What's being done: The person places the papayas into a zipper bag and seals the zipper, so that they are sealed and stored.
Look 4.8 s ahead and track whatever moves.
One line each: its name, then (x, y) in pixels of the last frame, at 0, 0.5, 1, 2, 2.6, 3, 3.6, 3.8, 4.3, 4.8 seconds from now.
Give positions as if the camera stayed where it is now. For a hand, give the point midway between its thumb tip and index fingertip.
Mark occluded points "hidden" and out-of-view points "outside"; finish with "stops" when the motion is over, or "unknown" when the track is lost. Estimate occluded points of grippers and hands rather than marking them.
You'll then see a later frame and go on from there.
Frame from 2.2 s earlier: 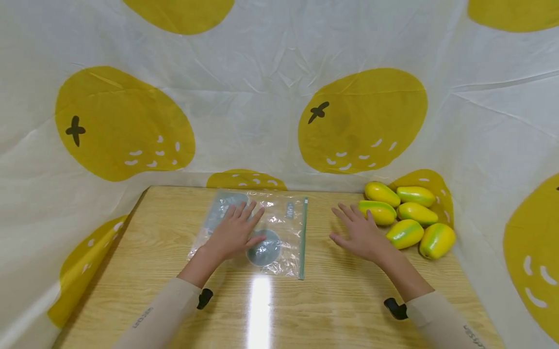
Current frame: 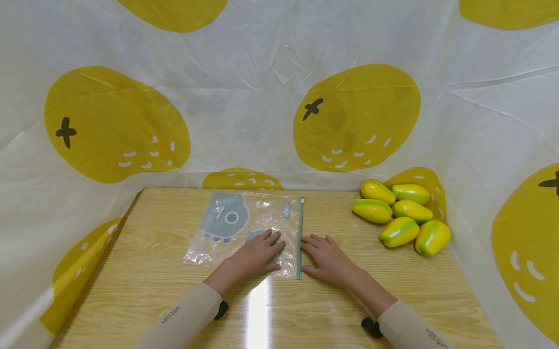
left hand: (289, 256) (289, 256) (289, 256) (289, 255) (298, 248) (300, 247) (299, 248) (299, 248) (297, 248) (292, 243)

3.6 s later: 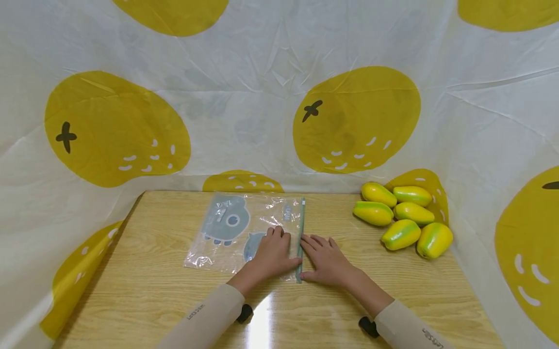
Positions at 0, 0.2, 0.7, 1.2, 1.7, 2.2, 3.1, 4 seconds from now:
left hand: (300, 251) (300, 251) (298, 251) (293, 246) (294, 244) (295, 242) (292, 242) (298, 248)
right hand: (304, 259) (304, 258) (304, 259) (304, 259) (303, 258) (303, 258) (303, 258) (305, 238)

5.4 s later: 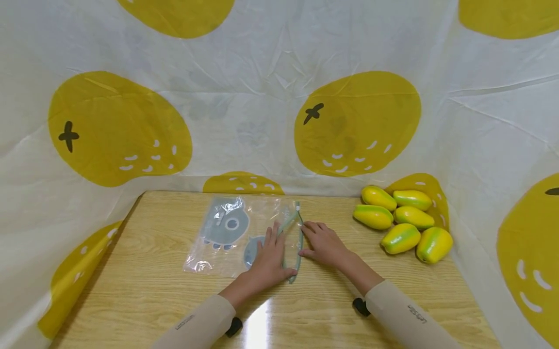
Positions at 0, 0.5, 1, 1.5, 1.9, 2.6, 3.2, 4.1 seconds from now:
right hand: (306, 240) (305, 241) (306, 241) (306, 243) (322, 231) (374, 211) (377, 215) (376, 217)

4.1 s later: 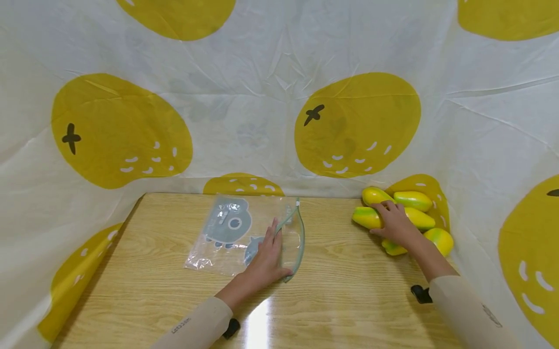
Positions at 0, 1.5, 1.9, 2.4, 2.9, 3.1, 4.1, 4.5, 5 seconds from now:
yellow-green papaya: (373, 218) (322, 234) (308, 233) (300, 229) (293, 229) (292, 229) (280, 219) stops
right hand: (377, 218) (329, 234) (315, 231) (307, 229) (304, 229) (305, 229) (306, 224) (322, 223) (367, 225)

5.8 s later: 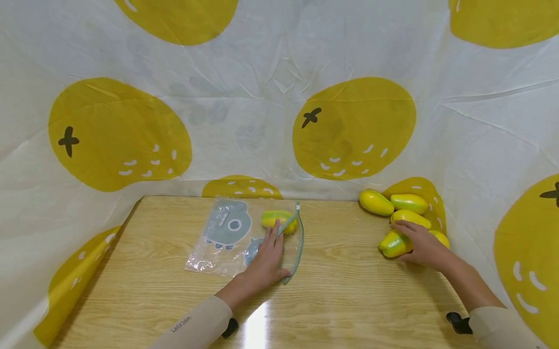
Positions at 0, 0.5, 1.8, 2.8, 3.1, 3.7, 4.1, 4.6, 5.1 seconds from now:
yellow-green papaya: (399, 242) (397, 244) (350, 232) (315, 233) (312, 232) (303, 230) (299, 231) (293, 232) (285, 227)
right hand: (400, 244) (402, 244) (354, 231) (323, 234) (322, 233) (314, 232) (309, 233) (307, 232) (306, 228)

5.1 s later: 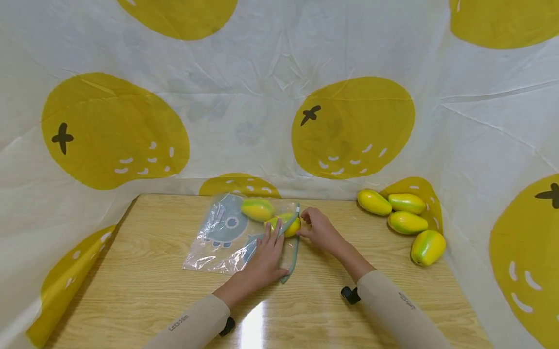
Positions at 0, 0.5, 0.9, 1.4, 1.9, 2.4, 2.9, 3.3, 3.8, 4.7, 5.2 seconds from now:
yellow-green papaya: (428, 247) (428, 247) (428, 247) (428, 247) (428, 247) (426, 250) (416, 255) (401, 253) (375, 247) (333, 227) (318, 226)
right hand: (305, 226) (306, 223) (327, 220) (380, 224) (424, 230) (424, 242) (426, 255) (409, 255) (381, 247) (343, 229) (326, 226)

